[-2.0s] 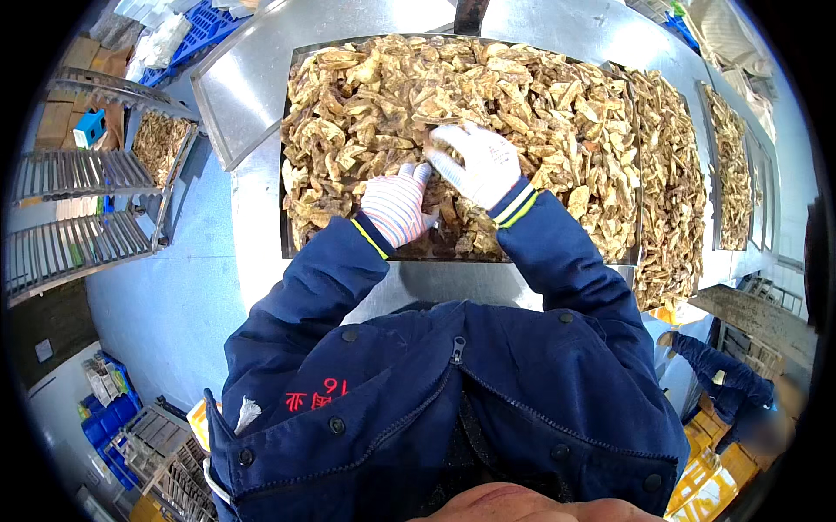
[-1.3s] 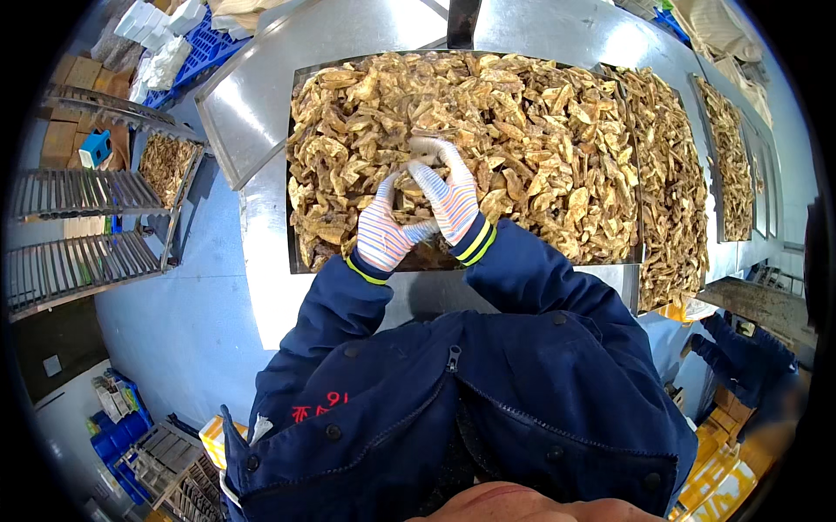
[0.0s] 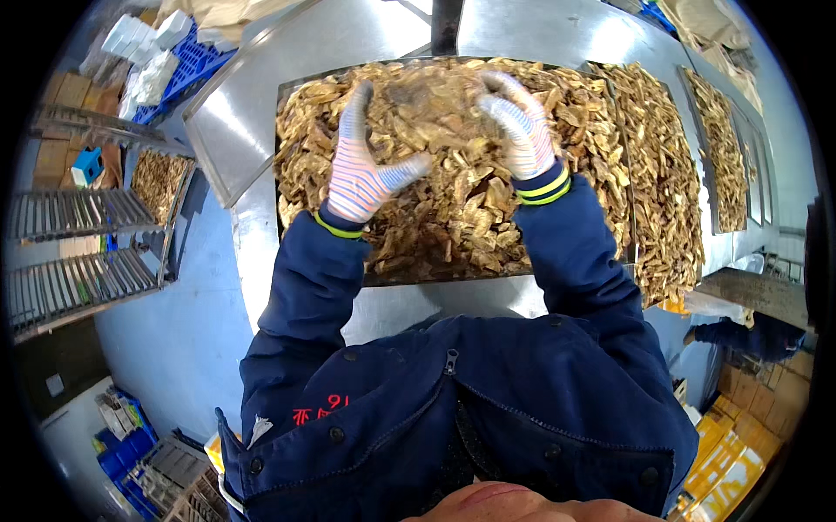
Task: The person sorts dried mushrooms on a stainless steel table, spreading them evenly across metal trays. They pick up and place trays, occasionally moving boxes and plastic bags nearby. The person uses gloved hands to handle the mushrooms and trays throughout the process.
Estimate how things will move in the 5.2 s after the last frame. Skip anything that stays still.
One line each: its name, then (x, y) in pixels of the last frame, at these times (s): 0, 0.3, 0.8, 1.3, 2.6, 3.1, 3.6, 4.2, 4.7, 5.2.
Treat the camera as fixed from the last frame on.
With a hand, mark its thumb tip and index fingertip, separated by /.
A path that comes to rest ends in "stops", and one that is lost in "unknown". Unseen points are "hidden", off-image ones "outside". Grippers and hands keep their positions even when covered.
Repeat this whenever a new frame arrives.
metal tray full of dried mushrooms: (451, 167) (451, 167) (451, 167) (451, 167) (451, 167) (451, 167) (451, 167) (434, 174) (428, 167) (419, 170)
left hand: (420, 163)/(366, 93) (394, 125)/(364, 101) (371, 95)/(349, 79) (356, 94)/(366, 91) (459, 168)/(453, 127) (440, 214)/(434, 168) (330, 199)/(311, 163) (290, 273)/(307, 250) (292, 268)/(310, 248) (285, 273)/(303, 247)
right hand: (473, 103)/(464, 81) (414, 121)/(426, 107) (429, 128)/(446, 104) (383, 104)/(388, 86) (576, 162)/(580, 132) (559, 137)/(571, 111) (604, 108)/(616, 93) (617, 86)/(607, 93) (628, 96)/(623, 108) (620, 103)/(612, 113)

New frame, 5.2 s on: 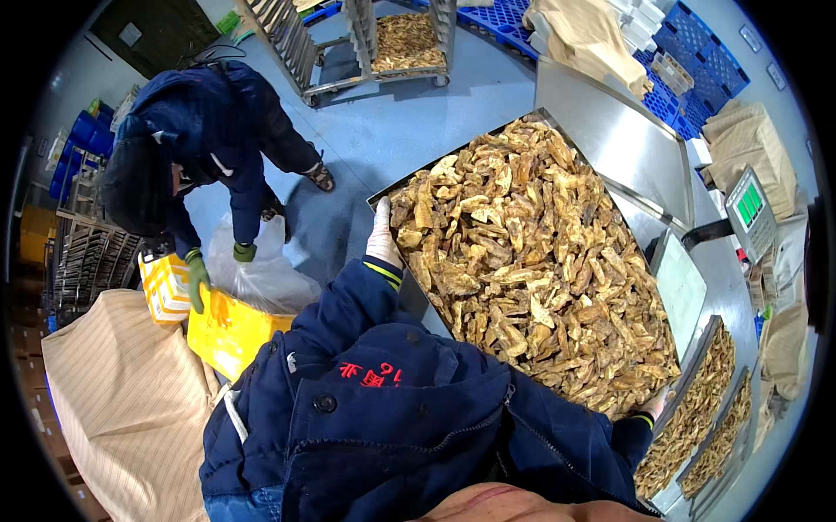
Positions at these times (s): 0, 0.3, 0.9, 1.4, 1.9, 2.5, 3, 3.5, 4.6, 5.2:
metal tray full of dried mushrooms: (529, 261) (532, 260) (526, 259) (529, 271) (544, 273) (541, 292) (537, 293) (543, 278) (475, 174) (459, 158)
left hand: (384, 199)/(413, 201) (386, 205)/(412, 207) (378, 201)/(404, 203) (385, 196)/(409, 203) (378, 199)/(404, 200) (368, 201)/(393, 202) (373, 197)/(396, 200) (380, 229)/(402, 227) (431, 299)/(431, 297) (412, 271)/(414, 274)
right hand: (668, 384)/(657, 382) (670, 385)/(658, 382) (663, 384)/(651, 379) (663, 397)/(650, 393) (658, 399)/(643, 397) (652, 399)/(635, 396) (658, 401)/(638, 400) (665, 405)/(646, 400) (564, 238)/(552, 234) (577, 329)/(568, 324)

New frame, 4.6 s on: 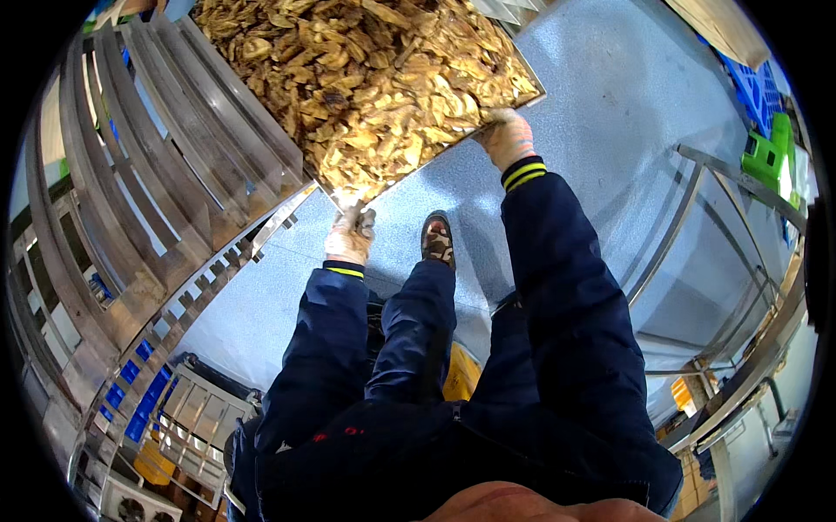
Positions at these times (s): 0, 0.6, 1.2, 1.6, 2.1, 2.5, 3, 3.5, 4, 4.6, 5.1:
metal tray full of dried mushrooms: (359, 72) (349, 50) (341, 70) stops
dried mushroom piece: hidden hidden hidden hidden hidden hidden (723, 377) (723, 377) (723, 377) (723, 377) (724, 358)
left hand: (354, 205)/(355, 200) (336, 172)/(340, 171) (385, 215)/(392, 228) (602, 331)/(585, 308) (628, 406)/(625, 395) (618, 392)/(628, 393) (620, 386)/(629, 387) (620, 389)/(630, 388) (633, 389)/(646, 387) (706, 377)/(719, 370) (719, 350)/(725, 344)
right hand: (492, 107)/(480, 101) (507, 213)/(503, 200) (553, 353)/(546, 340) (557, 386)/(560, 376) (528, 393)/(529, 379) (534, 401)/(534, 388) (550, 433)/(551, 422) (558, 420)/(556, 411) (598, 416)/(597, 409) (675, 399)/(675, 392) (694, 380)/(694, 374)

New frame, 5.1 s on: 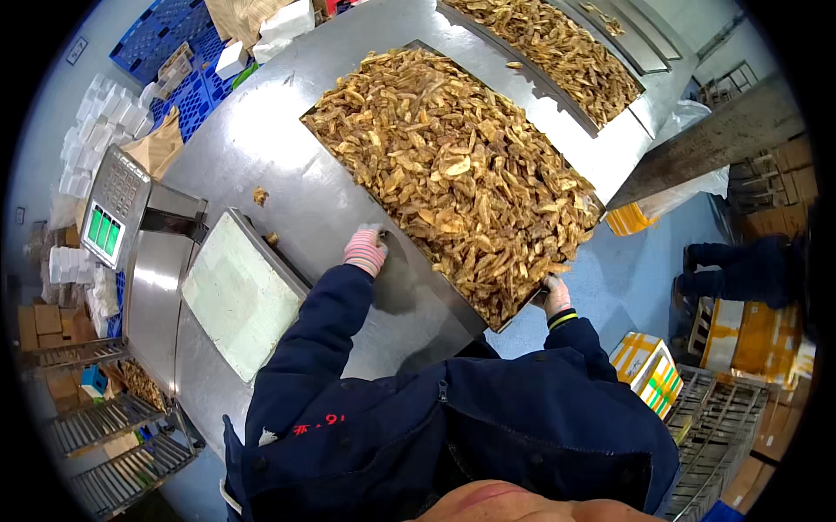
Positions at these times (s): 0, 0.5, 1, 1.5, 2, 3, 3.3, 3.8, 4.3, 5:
metal tray full of dried mushrooms: (451, 176) (460, 167) (453, 165) (457, 170) (461, 175) (472, 195) (469, 190) (462, 189) (457, 175) (459, 180)
dried mushroom piece: (261, 196) (261, 196) (288, 163) hidden hidden hidden hidden hidden hidden hidden
dried mushroom piece: (272, 240) hidden hidden hidden hidden (281, 273) (288, 257) hidden hidden hidden
left hand: (384, 241)/(384, 224) (320, 163)/(297, 148) (297, 176)/(292, 168) (277, 241)/(274, 235) (280, 251)/(271, 233) (280, 288)/(275, 260) (294, 269)/(288, 257) (247, 223)/(235, 211) (361, 106)/(353, 86) (403, 77)/(401, 71)
right hand: (547, 278)/(542, 272) (548, 287)/(545, 279) (554, 296)/(552, 286) (556, 297)/(555, 289) (557, 291)/(557, 287) (566, 294)/(562, 293) (567, 293)/(564, 291) (568, 297)/(564, 293) (560, 296)/(558, 286) (558, 306)/(555, 302)

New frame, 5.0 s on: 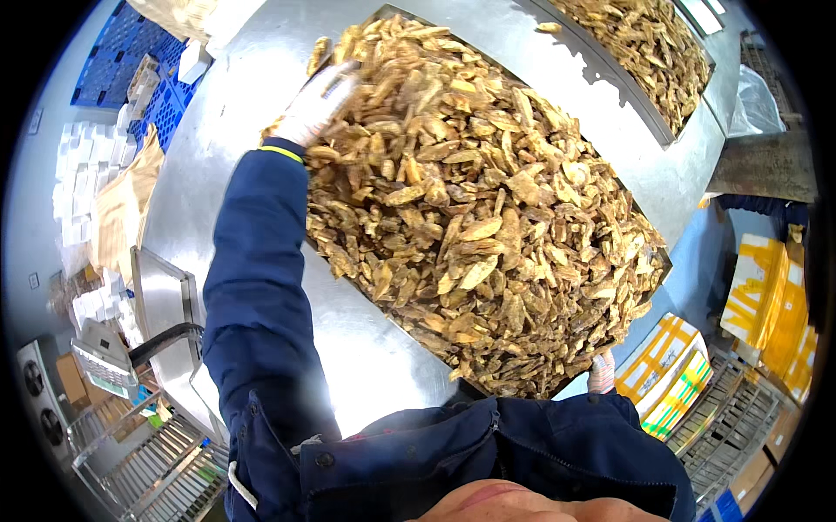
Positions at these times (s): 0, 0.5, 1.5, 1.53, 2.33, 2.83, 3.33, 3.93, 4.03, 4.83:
metal tray full of dried mushrooms: (470, 209) (464, 208) (485, 240) (484, 238) (472, 224) (474, 254) (491, 255) (542, 265) stops
dried mushroom piece: (319, 55) (319, 55) (319, 55) (319, 55) (319, 55) (319, 55) (319, 55) (319, 55) (319, 55) (681, 75)
left hand: (354, 81)/(353, 64) (264, 123)/(270, 125) (304, 263)/(328, 266) (303, 267)/(327, 268) (279, 303)/(308, 283) (293, 333)/(303, 308) (284, 336)/(315, 306) (276, 382)/(277, 362) (305, 390)/(296, 371) (474, 436)/(455, 420)
right hand: (592, 354)/(589, 342) (590, 348)/(591, 330) (665, 298)/(659, 292) (666, 295)/(660, 289) (656, 239)/(647, 237) (648, 222)/(639, 221) (654, 238)/(642, 221) (677, 246)/(682, 228) (687, 230)/(699, 209) (668, 86)/(667, 72)

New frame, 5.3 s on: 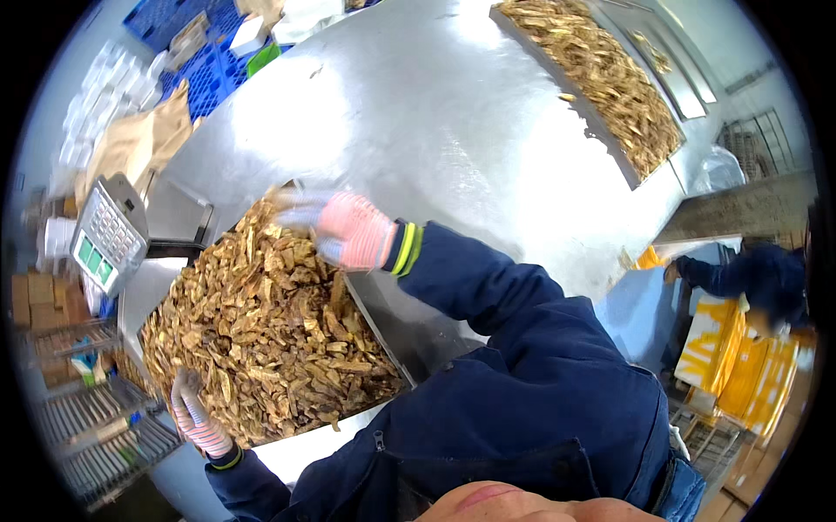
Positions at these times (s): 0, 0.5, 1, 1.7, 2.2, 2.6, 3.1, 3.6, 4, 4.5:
nearly empty metal tray: (660, 63) (660, 63) (660, 63) (660, 63) (660, 63) (658, 58) (667, 63) (656, 94) (645, 100) (659, 118)
dried mushroom piece: (567, 97) (567, 97) (622, 113) (693, 145) hidden hidden hidden hidden hidden hidden
left hand: (183, 395)/(180, 376) (264, 412)/(264, 391) (462, 313)/(466, 311) (503, 253)/(504, 254) (543, 188)/(539, 191) (577, 130)/(568, 134) (676, 87)/(665, 97) (653, 102)/(649, 102) (659, 110)/(651, 108) (673, 200)/(670, 196)
right hand: (331, 229)/(296, 217) (557, 147)/(560, 116) (558, 117)/(556, 108) (686, 149)/(684, 143) (711, 80)/(716, 79) (671, 118)/(672, 114) (666, 101)/(666, 102) (693, 124)/(695, 131) (683, 154)/(681, 156) (705, 142)/(702, 146)

